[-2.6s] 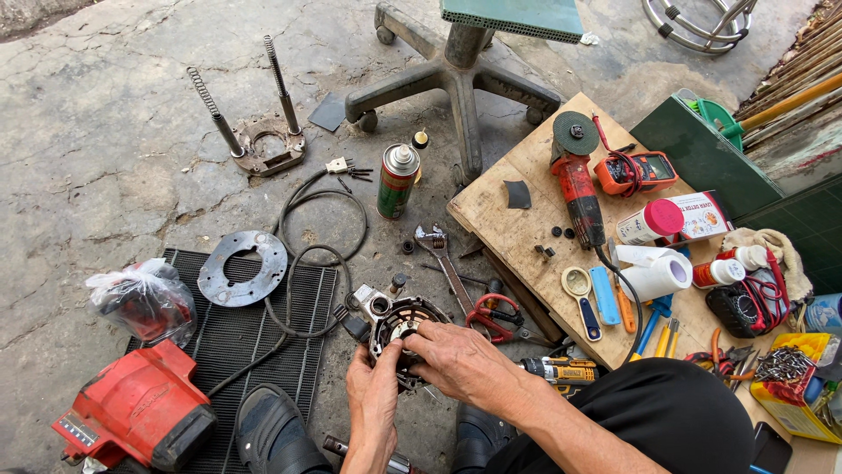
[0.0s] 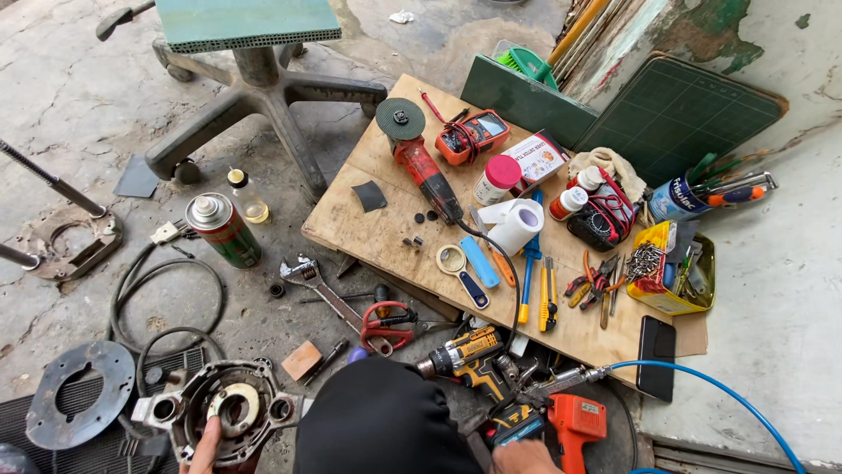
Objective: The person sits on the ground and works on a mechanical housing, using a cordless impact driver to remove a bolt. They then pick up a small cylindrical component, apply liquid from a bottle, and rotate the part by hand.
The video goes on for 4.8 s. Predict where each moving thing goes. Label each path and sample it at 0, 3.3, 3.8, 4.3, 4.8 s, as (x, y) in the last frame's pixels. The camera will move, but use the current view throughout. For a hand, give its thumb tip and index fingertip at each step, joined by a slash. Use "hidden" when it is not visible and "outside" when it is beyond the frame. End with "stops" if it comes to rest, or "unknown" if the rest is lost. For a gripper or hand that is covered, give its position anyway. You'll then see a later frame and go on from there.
metal motor housing: hidden (229, 411) (245, 409) (254, 409) (257, 410)
yellow and black cordless driver: (474, 361) hidden (366, 353) (370, 355) (369, 361)

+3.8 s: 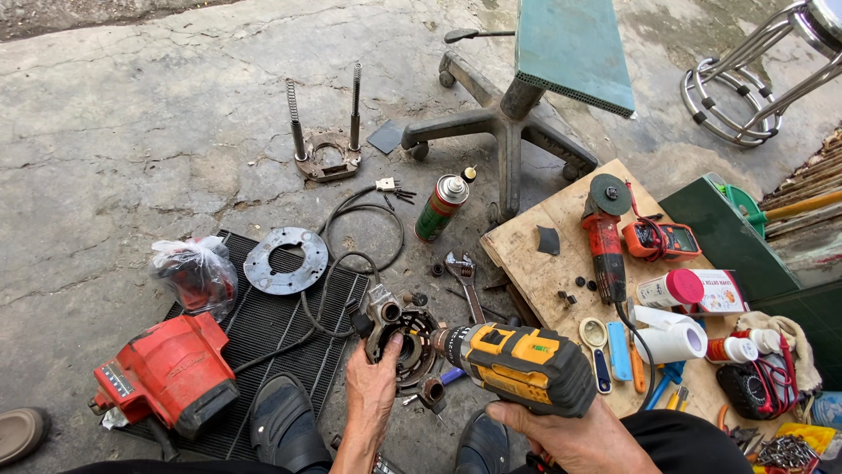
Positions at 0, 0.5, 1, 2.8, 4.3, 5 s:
yellow and black cordless driver: (518, 365) (519, 368) (516, 372) (521, 414) (475, 442) (473, 438)
left hand: (400, 342)/(384, 333) (404, 346)/(389, 336) (407, 346)/(394, 337) (398, 333)/(365, 344) (390, 332)/(374, 325) (389, 333)/(375, 323)
right hand: (493, 410)/(490, 356) (490, 415)/(487, 364) (491, 417)/(494, 353) (500, 464)/(521, 412) outside/(474, 396) outside/(472, 395)

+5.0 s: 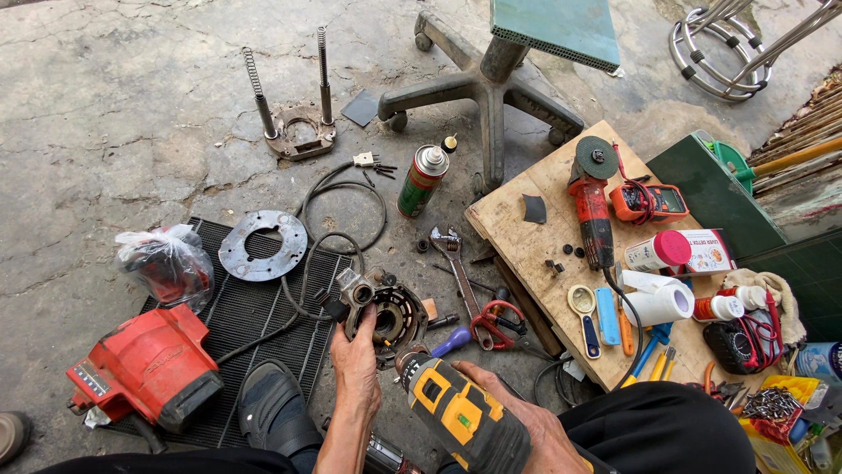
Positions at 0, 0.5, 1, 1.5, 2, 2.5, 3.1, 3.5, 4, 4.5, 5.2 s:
metal motor housing: (387, 317) (387, 319) (388, 319) (395, 323) (390, 328) (409, 314) (420, 318) (422, 316) (393, 323) (378, 335) outside
yellow and black cordless driver: (460, 411) (462, 409) (460, 410) (452, 428) (605, 409) hidden hidden hidden hidden hidden hidden
left hand: (373, 312)/(359, 302) (371, 310)/(358, 301) (374, 311)/(360, 303) (385, 319)/(373, 313) (381, 319)/(361, 324) (419, 340)/(397, 316) (427, 353)/(412, 328) (429, 337)/(417, 323) (392, 310)/(377, 310) (358, 335)/(357, 330) outside
right hand: (464, 452)/(459, 368) (460, 449)/(459, 361) (458, 451)/(451, 368) (462, 471)/(446, 369) (646, 420)/(616, 374) unknown

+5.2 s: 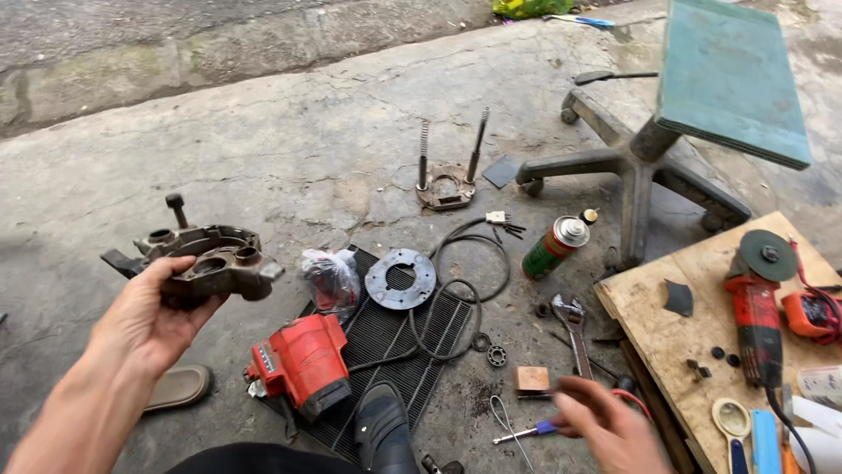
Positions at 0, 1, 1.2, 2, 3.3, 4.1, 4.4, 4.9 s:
metal motor housing: (204, 259) (231, 290) stops
thin metal ring: (480, 342) (480, 342) (480, 342) (480, 342) (480, 342) (459, 341) (480, 303) (503, 297)
left hand: (194, 267)/(188, 264) (400, 314)/(405, 316) (478, 256)/(486, 251) (468, 421)/(459, 427) (521, 342)/(515, 310) (462, 344)/(452, 336) (482, 310)/(481, 306) (485, 342)/(483, 329)
right hand: (563, 404)/(553, 388) (699, 386)/(701, 353) (749, 358)/(746, 336) (725, 363)/(718, 343) (743, 370)/(731, 351) (731, 369)/(721, 346) (739, 369)/(728, 350) (718, 370)/(710, 349)

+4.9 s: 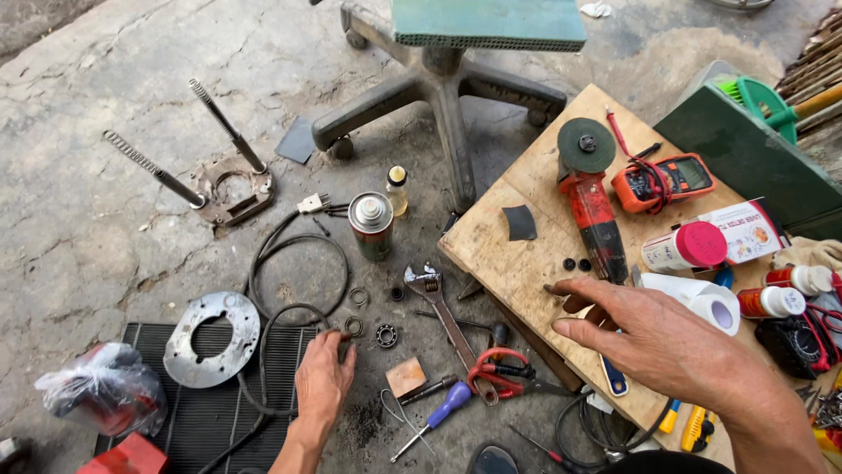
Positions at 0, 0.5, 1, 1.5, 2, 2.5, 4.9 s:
thin metal ring: (358, 298) (360, 303) (376, 355) (429, 382) (396, 394) (368, 404) (392, 342)
left hand: (355, 359)/(349, 344) (367, 323)/(355, 297) (363, 342)/(365, 339) (421, 379)/(417, 372) unknown
right hand: (558, 338)/(550, 303) (560, 332)/(551, 302) (589, 275)/(586, 262) outside (728, 382)/(716, 371) (608, 333)/(602, 312) unknown

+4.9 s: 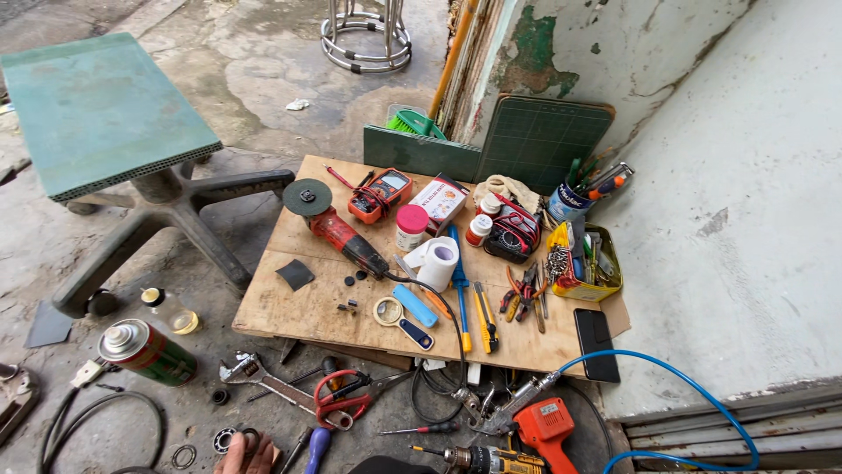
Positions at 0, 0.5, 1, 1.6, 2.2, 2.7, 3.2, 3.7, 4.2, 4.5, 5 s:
ball bearing: (225, 440) (225, 440) (225, 440) (225, 440) (225, 440) (225, 440) (246, 452) (192, 433) outside outside outside
small clear oil bottle: (171, 311) (171, 311) (171, 311) (171, 311) (171, 311) (171, 311) (171, 311) (202, 297) (273, 464) outside outside
thin metal ring: (247, 441) (247, 459) (220, 463) (151, 464) outside (181, 472) (176, 461) stops
left hand: (240, 434)/(251, 442) (241, 440)/(243, 463) (224, 471)/outside outside/(167, 473) outside outside (270, 468)/(251, 439) (220, 431)/(201, 438) outside outside outside

